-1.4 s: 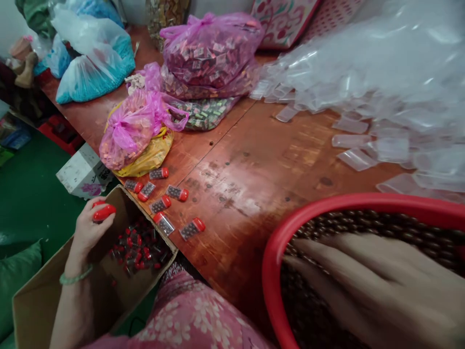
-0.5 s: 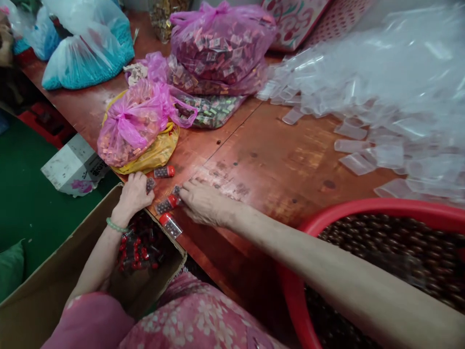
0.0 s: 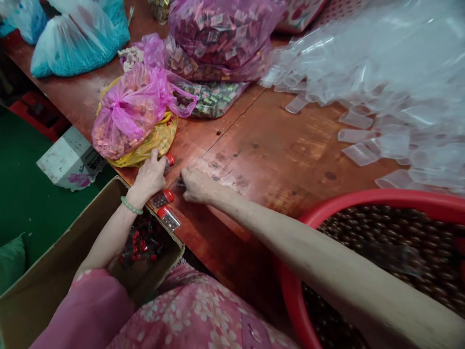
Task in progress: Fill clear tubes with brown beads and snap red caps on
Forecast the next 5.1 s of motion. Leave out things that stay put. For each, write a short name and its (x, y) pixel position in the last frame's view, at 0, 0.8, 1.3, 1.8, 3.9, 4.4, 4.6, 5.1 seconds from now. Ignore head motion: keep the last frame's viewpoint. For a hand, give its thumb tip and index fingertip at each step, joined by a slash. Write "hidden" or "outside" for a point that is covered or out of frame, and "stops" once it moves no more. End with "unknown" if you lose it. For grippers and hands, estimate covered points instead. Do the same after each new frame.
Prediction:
red-capped tube of beads: (167, 164) (149, 168) (136, 171) hidden hidden hidden hidden hidden
red-capped tube of beads: (162, 199) (167, 193) (143, 220) (123, 234) hidden hidden hidden hidden
bunch of empty clear tubes: hidden hidden hidden hidden hidden (361, 144) (325, 149) (319, 145)
left hand: (161, 175)/(167, 161) (174, 160)/(177, 155) (141, 178)/(140, 167) (132, 238)/(128, 230) (367, 163)/(368, 109) (375, 133)/(356, 99) (331, 138)/(322, 112) (312, 132)/(305, 124)
right hand: (185, 193)/(181, 181) (173, 201)/(173, 194) (154, 228)/(152, 218) (139, 234)/(136, 231) unknown

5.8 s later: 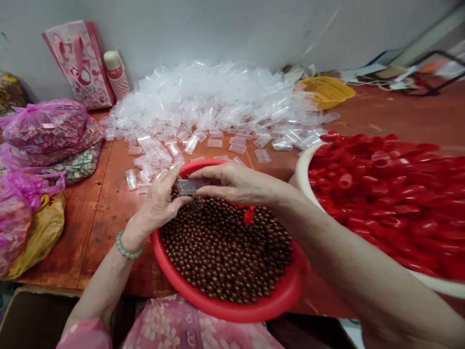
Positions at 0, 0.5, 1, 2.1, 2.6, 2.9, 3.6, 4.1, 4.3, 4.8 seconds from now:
clear plastic tube: (195, 204) (194, 200) (200, 213) (194, 206) (193, 205) (194, 208) (199, 213) (199, 217) (207, 204) (203, 205)
clear plastic tube: (190, 186) (199, 181) (198, 186) stops
red flip cap: hidden hidden hidden (240, 192) (240, 197) (241, 204) (203, 201) (197, 201) (210, 189) (206, 190)
left hand: (189, 197)/(188, 173) (200, 208)/(198, 197) (213, 227)/(213, 206) (205, 222)/(198, 199) (203, 220)/(198, 199) (204, 215)/(204, 205) (209, 218)/(213, 213) (204, 212)/(205, 209) (201, 207)/(202, 203) (186, 198)/(193, 198)
right hand: (197, 191)/(186, 187) (204, 185)/(198, 179) (209, 217)/(198, 211) (239, 202)/(237, 199) (250, 208)/(244, 209) (235, 207)/(234, 197) (206, 204)/(205, 205) (191, 228)/(193, 199) (200, 214)/(202, 188) (198, 213)/(202, 185)

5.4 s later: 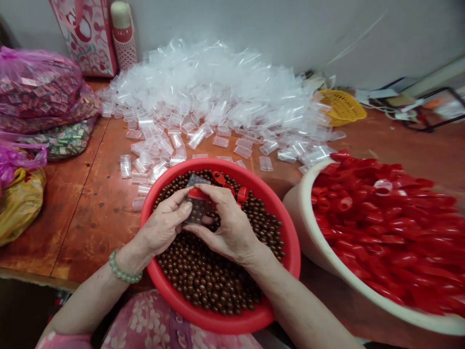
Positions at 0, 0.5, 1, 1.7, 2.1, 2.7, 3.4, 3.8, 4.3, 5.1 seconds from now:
red flip cap: (199, 194) (198, 196) (203, 202) (202, 201) (197, 205) (199, 209) (200, 201) (200, 203) (209, 195) (205, 202)
left hand: (199, 204)/(205, 189) (202, 209)/(203, 195) (204, 215)/(211, 197) (202, 214)/(212, 196) (200, 214)/(211, 200) (203, 218)/(208, 219) (204, 218)/(207, 214) (201, 217)/(205, 214) (204, 229)/(210, 207) (206, 221)/(208, 211)
right hand: (186, 224)/(197, 186) (216, 201)/(214, 190) (207, 204)/(222, 171) (218, 198)/(226, 190) (204, 207)/(209, 192) (203, 214)/(187, 195) (202, 204)/(197, 193) (202, 206)/(196, 196) (212, 194)/(208, 185) (211, 203)/(200, 193)

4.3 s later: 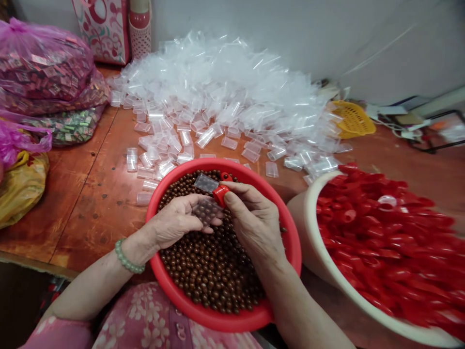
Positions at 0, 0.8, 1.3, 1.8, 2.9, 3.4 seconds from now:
red flip cap: (221, 195) (216, 202) (228, 198) (211, 194) (203, 197) (205, 201)
left hand: (214, 228)/(221, 207) (216, 220)/(218, 210) (205, 224)/(215, 203) (214, 212)/(219, 207) stops
right hand: (224, 194)/(221, 184) (222, 203)/(212, 192) (232, 197)/(225, 189) (216, 191)/(212, 186) (188, 219)/(199, 188) (190, 219)/(202, 193)

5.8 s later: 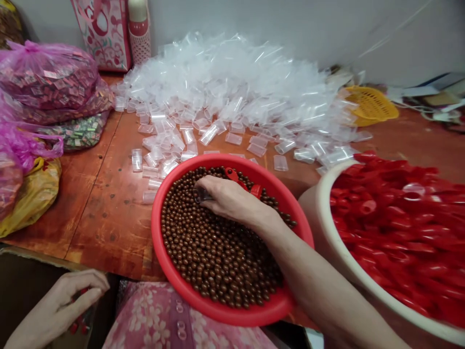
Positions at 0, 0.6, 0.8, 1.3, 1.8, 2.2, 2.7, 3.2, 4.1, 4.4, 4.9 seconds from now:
clear plastic tube: (204, 193) (193, 205) (189, 209) (192, 214) (200, 213) (201, 208) (197, 208) (193, 203) (204, 205) (191, 197) (186, 196)
red flip cap: (242, 186) (242, 186) (242, 186) (242, 186) (242, 186) (242, 186) (242, 186) (242, 186) (242, 186) (237, 185) (212, 210)
left hand: (105, 290)/(104, 294) (175, 226)/(181, 208) (185, 227)/(184, 202) (200, 238)/(179, 196) (204, 223)/(197, 192) (209, 217)/(211, 201) (208, 213)/(211, 199) (204, 212)/(203, 198) (213, 212)/(212, 204) (204, 203)/(201, 191) (204, 206)/(196, 190)
right hand: (204, 199)/(196, 196) (198, 202)/(194, 204) (196, 214)/(181, 215) (194, 233)/(180, 213) (203, 231)/(188, 211) (201, 223)/(188, 199) (201, 221)/(203, 208) (211, 223)/(202, 188) (235, 198)/(243, 200) (235, 199)/(237, 198) (208, 219)/(205, 219)

